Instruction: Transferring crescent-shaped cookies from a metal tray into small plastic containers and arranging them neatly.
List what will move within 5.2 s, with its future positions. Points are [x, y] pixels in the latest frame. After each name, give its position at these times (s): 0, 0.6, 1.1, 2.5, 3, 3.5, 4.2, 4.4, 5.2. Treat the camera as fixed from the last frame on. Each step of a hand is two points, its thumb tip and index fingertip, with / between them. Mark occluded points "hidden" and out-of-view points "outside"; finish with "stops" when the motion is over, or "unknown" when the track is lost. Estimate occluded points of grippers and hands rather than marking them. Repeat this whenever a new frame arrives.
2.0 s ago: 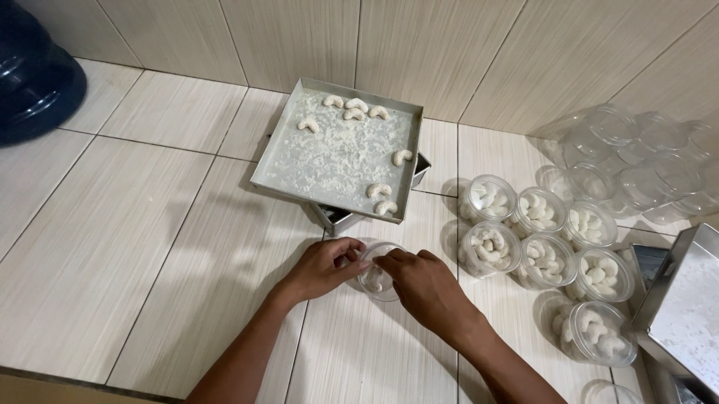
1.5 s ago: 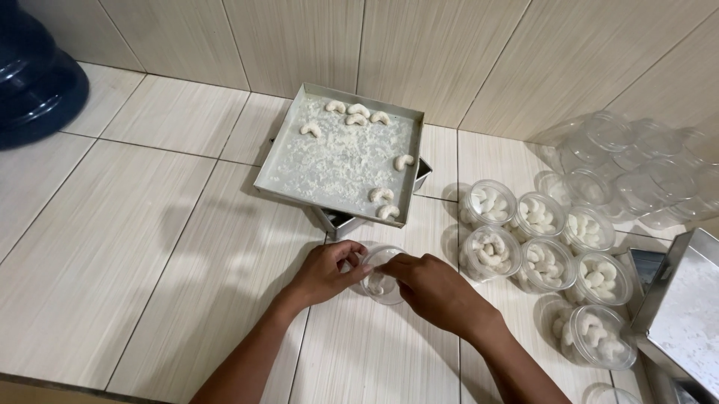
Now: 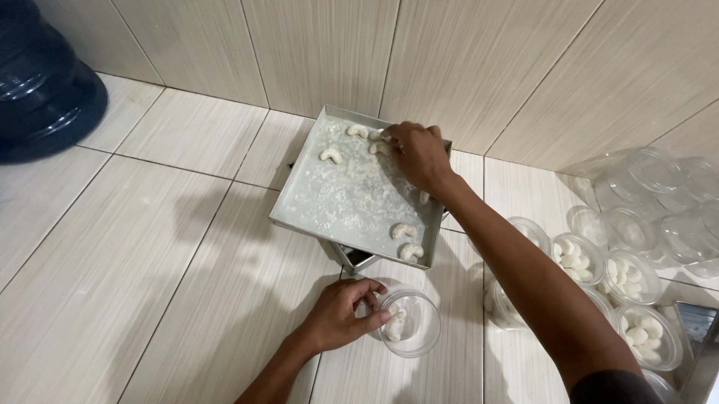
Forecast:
white crescent cookie: [379, 135] [381, 135] [422, 146] hidden hidden hidden [403, 326] stops
right hand: [393, 146]/[387, 139] [387, 138]/[395, 141] [425, 152]/[423, 167] [406, 309]/[410, 310] [396, 322]/[406, 306] [397, 323]/[403, 308] [436, 324]/[423, 310] [444, 324]/[429, 314] [426, 332]/[411, 320]

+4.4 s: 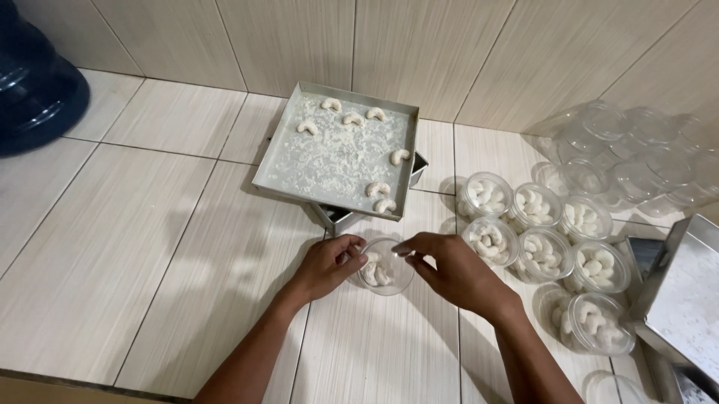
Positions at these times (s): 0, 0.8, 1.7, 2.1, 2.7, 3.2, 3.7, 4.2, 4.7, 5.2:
white crescent cookie: [376, 113] [376, 113] [376, 113] [376, 113] [376, 113] [372, 115] [384, 140] [390, 259] hidden hidden
right hand: [409, 259]/[396, 253] [397, 272]/[384, 265] [397, 276]/[385, 267] [387, 235]/[379, 222] [388, 119]/[378, 104] [383, 119]/[381, 119] [385, 151]/[387, 138] [396, 266]/[395, 254] [387, 256]/[385, 254] [385, 254]/[383, 257]

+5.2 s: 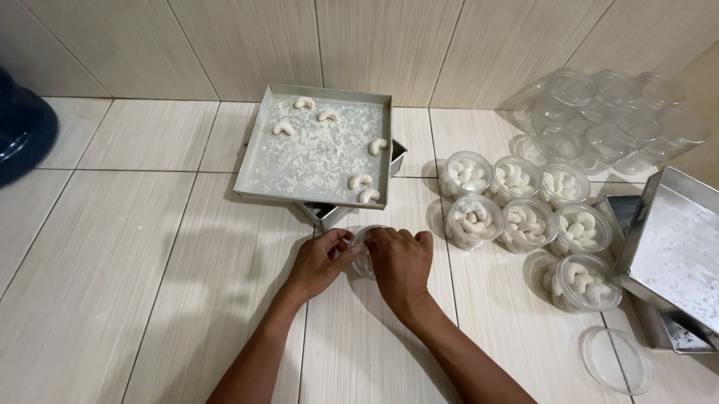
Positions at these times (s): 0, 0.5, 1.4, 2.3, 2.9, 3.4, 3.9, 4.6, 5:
white crescent cookie: [328, 114] [328, 114] [328, 114] [328, 114] [328, 114] [328, 114] [328, 114] [329, 124] [382, 199]
right hand: [374, 240]/[372, 243] [381, 247]/[372, 248] [373, 243]/[367, 244] [376, 244]/[362, 243] [370, 242]/[367, 243] [389, 168]/[385, 159] [364, 137]/[362, 138] [339, 123]/[336, 115] [390, 208]/[388, 193]

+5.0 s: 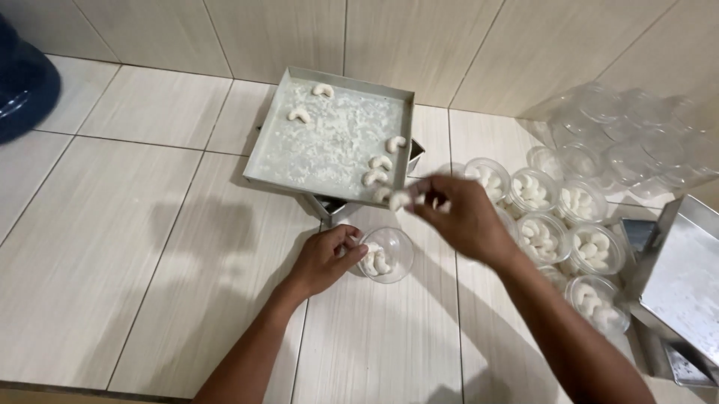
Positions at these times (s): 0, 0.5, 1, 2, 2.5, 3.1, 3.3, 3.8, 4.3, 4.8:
clear round plastic container: [385, 255] [377, 251] [378, 251] [379, 253] [374, 256] [378, 263] [374, 264] stops
white crescent cookie: [399, 200] hidden hidden hidden [377, 262] stops
left hand: [365, 250]/[359, 239] [369, 250]/[360, 242] [370, 249]/[360, 239] [362, 252]/[360, 236] [360, 247]/[359, 242] [360, 274]/[355, 259] [358, 276]/[352, 260] [354, 275]/[351, 256] [351, 273]/[351, 254] [351, 270]/[350, 249]
right hand: [407, 210]/[405, 195] [385, 248]/[382, 240] [384, 246]/[376, 246] [403, 256]/[392, 245] [398, 255]/[394, 246] [410, 252]/[405, 249] [409, 256]/[403, 253] [413, 268]/[406, 260] stops

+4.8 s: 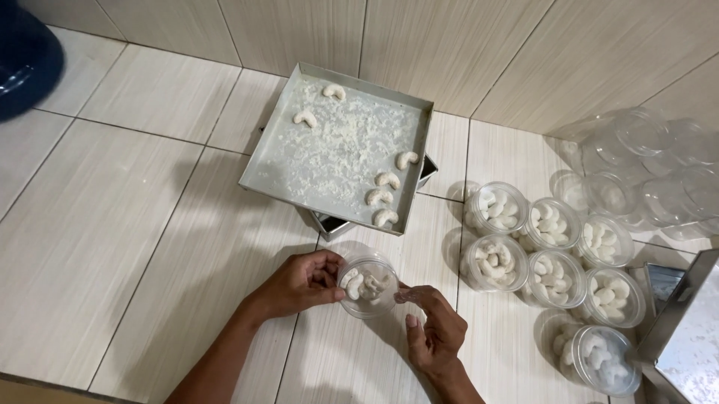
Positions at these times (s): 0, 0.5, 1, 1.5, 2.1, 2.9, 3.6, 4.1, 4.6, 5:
right hand: [411, 314]/[403, 296] [412, 309]/[405, 290] [412, 312]/[404, 294] [413, 313]/[402, 296] [412, 312]/[403, 295] [409, 310]/[401, 292] [410, 311]/[401, 292] [413, 313]/[403, 293] [422, 193]/[414, 180] [411, 180]/[402, 170]

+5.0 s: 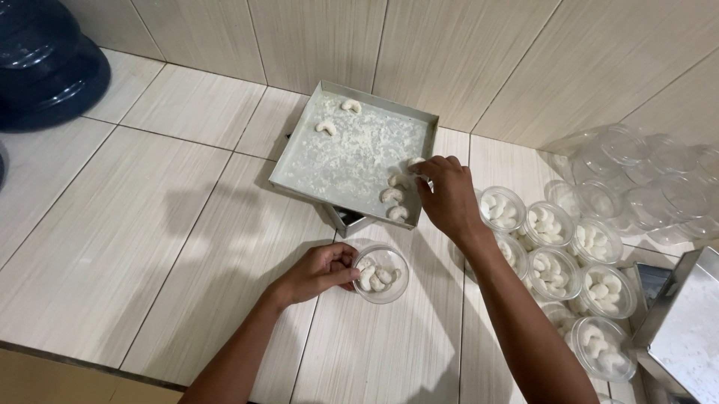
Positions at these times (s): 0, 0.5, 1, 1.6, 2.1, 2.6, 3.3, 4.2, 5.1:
white crescent cookie: [352, 105] [352, 105] [348, 108] [396, 184] hidden hidden hidden [383, 274] [383, 274]
right hand: [420, 181]/[413, 173] [387, 135]/[380, 117] [358, 113]/[356, 107] [393, 197]/[398, 178] [380, 265]/[380, 262] [381, 263]/[377, 267] [385, 270]/[374, 263] [427, 260]/[434, 247] [399, 252]/[436, 229]

